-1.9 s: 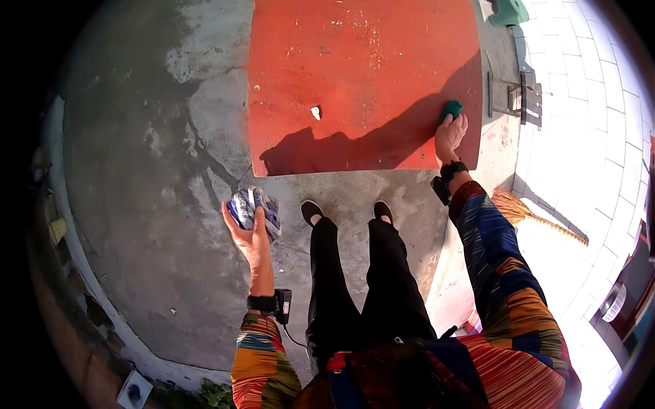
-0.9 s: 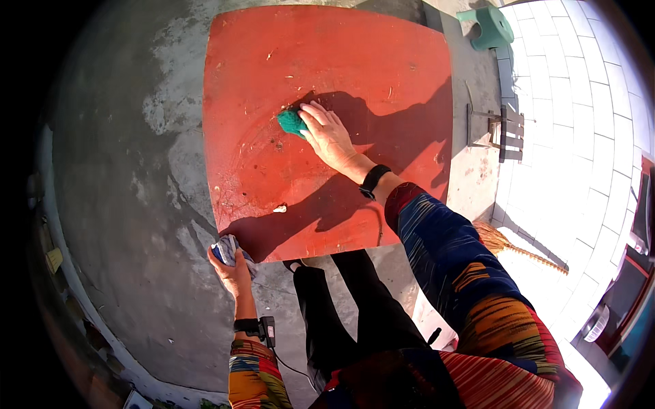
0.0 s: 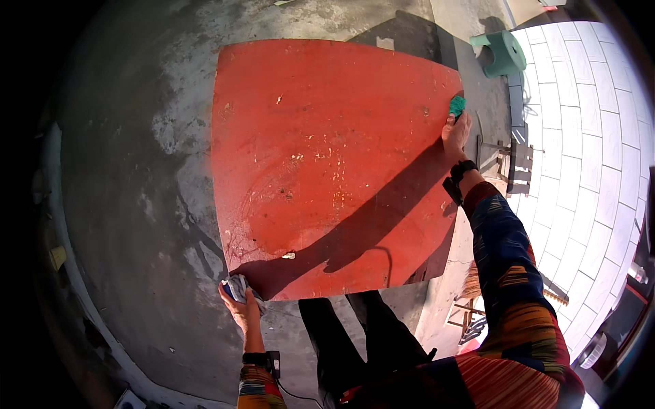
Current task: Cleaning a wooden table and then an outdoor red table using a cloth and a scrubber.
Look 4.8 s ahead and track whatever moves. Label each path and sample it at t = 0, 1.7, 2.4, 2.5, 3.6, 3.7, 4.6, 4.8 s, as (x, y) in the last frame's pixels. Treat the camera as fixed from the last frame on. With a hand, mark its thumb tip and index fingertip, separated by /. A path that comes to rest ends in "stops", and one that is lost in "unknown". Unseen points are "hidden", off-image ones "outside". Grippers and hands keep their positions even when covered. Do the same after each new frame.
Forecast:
green scrubber: (456, 106) (446, 69) (224, 134) (225, 104) (242, 88) (259, 72) (312, 203) (454, 166)
right hand: (441, 102)/(452, 96) (435, 67)/(446, 62) (243, 106)/(229, 96) (244, 81)/(232, 69) (272, 78)/(266, 66) (284, 65)/(279, 53) (333, 207)/(316, 198) (453, 176)/(460, 164)

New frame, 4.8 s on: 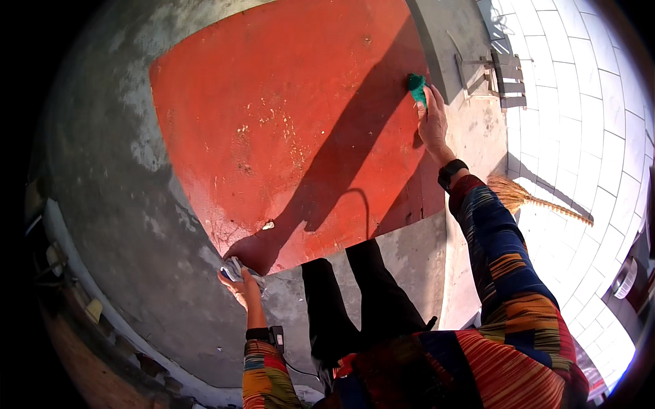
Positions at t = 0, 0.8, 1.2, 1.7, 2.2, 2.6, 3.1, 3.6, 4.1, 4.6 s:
green scrubber: (417, 88) (399, 150) (226, 252) (235, 171) (354, 155) (238, 264) (348, 190) (417, 149) (374, 202) (425, 182)
blue and white cloth: (238, 272) (237, 270) (232, 289) (264, 332) (261, 334) (262, 331) (262, 332) (261, 328) (251, 323) (255, 328)
small white scrap: (268, 225) (268, 225) (268, 225) (268, 225) (268, 225) (255, 280) hidden hidden hidden hidden
left hand: (242, 265)/(216, 266) (240, 261)/(215, 264) (229, 283)/(214, 280) (259, 326)/(249, 324) (256, 328)/(246, 325) (257, 326)/(244, 321) (258, 326)/(245, 322) (257, 321)/(243, 315) (250, 317)/(233, 310) (253, 322)/(238, 315)
right hand: (418, 99)/(423, 84) (398, 162)/(405, 146) (243, 253)/(227, 250) (247, 180)/(236, 165) (355, 167)/(360, 149) (257, 268)/(240, 262) (349, 204)/(354, 186) (431, 159)/(438, 144) (363, 218)/(367, 202) (429, 188)/(435, 173)

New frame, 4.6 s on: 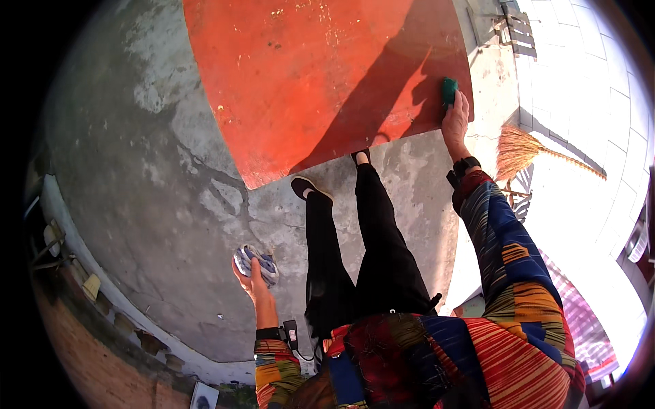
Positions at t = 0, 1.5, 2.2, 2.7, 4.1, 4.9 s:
green scrubber: (448, 92) (265, 200) (446, 10) outside outside (372, 18)
blue and white cloth: (255, 264) (265, 263) (270, 254) (265, 250) (271, 269) (263, 247)
left hand: (253, 255)/(235, 250) (248, 244)/(235, 242) (267, 249)/(247, 247) (263, 236)/(243, 236) (264, 264)/(244, 267) (262, 239)/(237, 235)
right hand: (452, 99)/(457, 83) (259, 174)/(245, 172) (430, 6)/outside outside outside (368, 36)/(367, 18)

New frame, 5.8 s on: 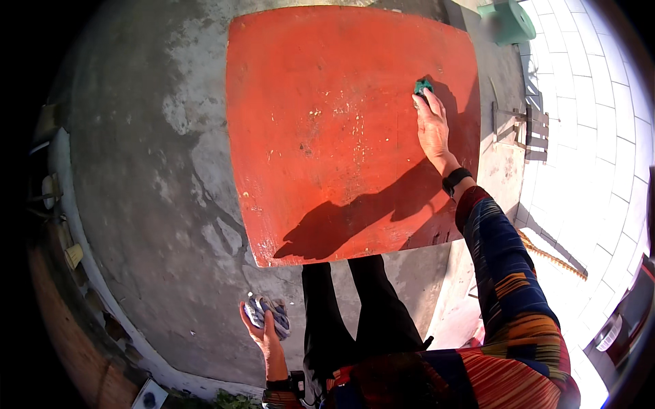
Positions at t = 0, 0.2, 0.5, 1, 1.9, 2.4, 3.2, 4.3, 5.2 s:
green scrubber: (423, 89) (364, 59) (344, 119) (286, 85) (266, 18) (268, 222) (311, 159) (429, 219) (283, 234)
blue and white cloth: (267, 315) (271, 318) (266, 311) (270, 309) (278, 335) (261, 334) (248, 332) (252, 332) (281, 297)
left hand: (267, 313)/(244, 302) (268, 313)/(247, 303) (267, 310)/(244, 301) (268, 305)/(248, 298) (272, 327)/(253, 323) (257, 330)/(238, 325) (245, 328)/(226, 318) (256, 325)/(233, 312) (290, 311)/(256, 271)
right hand: (422, 103)/(420, 88) (334, 97)/(329, 82) (383, 126)/(371, 113) (308, 117)/(298, 103) (260, 33)/(251, 22) (290, 212)/(271, 212) (298, 193)/(289, 180) (417, 232)/(420, 219) (298, 211)/(278, 207)

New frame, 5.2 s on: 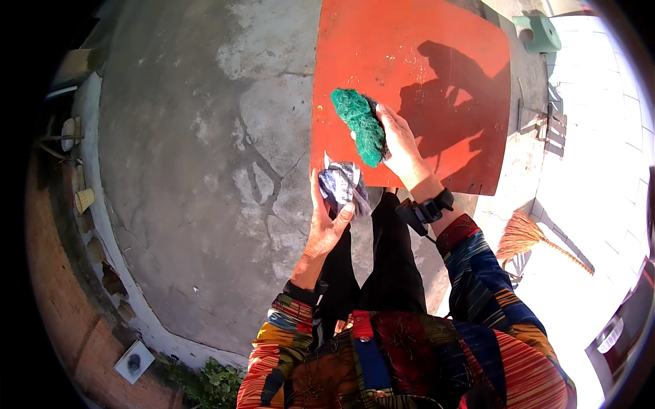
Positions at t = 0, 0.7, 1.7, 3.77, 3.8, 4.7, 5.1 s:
green scrubber: (360, 125) (271, 222) (263, 226) (292, 211) (294, 211) (291, 250) (280, 246)
blue and white cloth: (343, 188) (377, 128) (460, 99) (449, 64) (468, 58) outside (362, 140)
left hand: (352, 199)/(320, 165) (275, 224)/(272, 217) (269, 228)/(266, 221) (301, 211)/(292, 208) (302, 212)/(293, 210) (295, 246)/(287, 243) (283, 247)/(275, 243)
right hand: (380, 104)/(360, 102) (381, 125)/(377, 120) (533, 99)/(539, 90) (457, 69)/(463, 50) (469, 59)/(478, 46) (326, 8)/outside (364, 171)/(340, 158)

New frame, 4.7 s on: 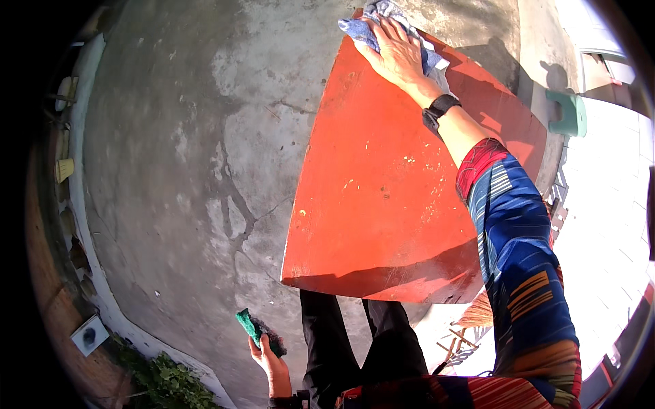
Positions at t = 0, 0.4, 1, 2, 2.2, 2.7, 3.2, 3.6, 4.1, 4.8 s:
green scrubber: (259, 331) (248, 327) (255, 324) (233, 328) (211, 332) (223, 335) (233, 331) (206, 338) (213, 326) (239, 340)
blue and white cloth: (391, 37) (351, 239) (492, 106) (328, 223) (306, 258) (470, 259) (433, 288) (299, 262) (360, 256) (352, 149)
left hand: (263, 330)/(255, 322) (252, 330)/(243, 321) (262, 325)/(250, 318) (238, 331)/(232, 321) (215, 336)/(209, 325) (230, 338)/(222, 327) (238, 336)/(231, 325) (212, 338)/(205, 327) (217, 329)/(212, 319) (244, 343)/(233, 334)
right hand: (351, 55)/(358, 28) (345, 273)/(322, 260) (477, 105)/(489, 84) (305, 240)/(303, 217) (294, 271)/(281, 258) (455, 262)/(474, 250) (446, 282)/(436, 289) (316, 248)/(314, 263) (388, 252)/(383, 241) (335, 143)/(327, 125)

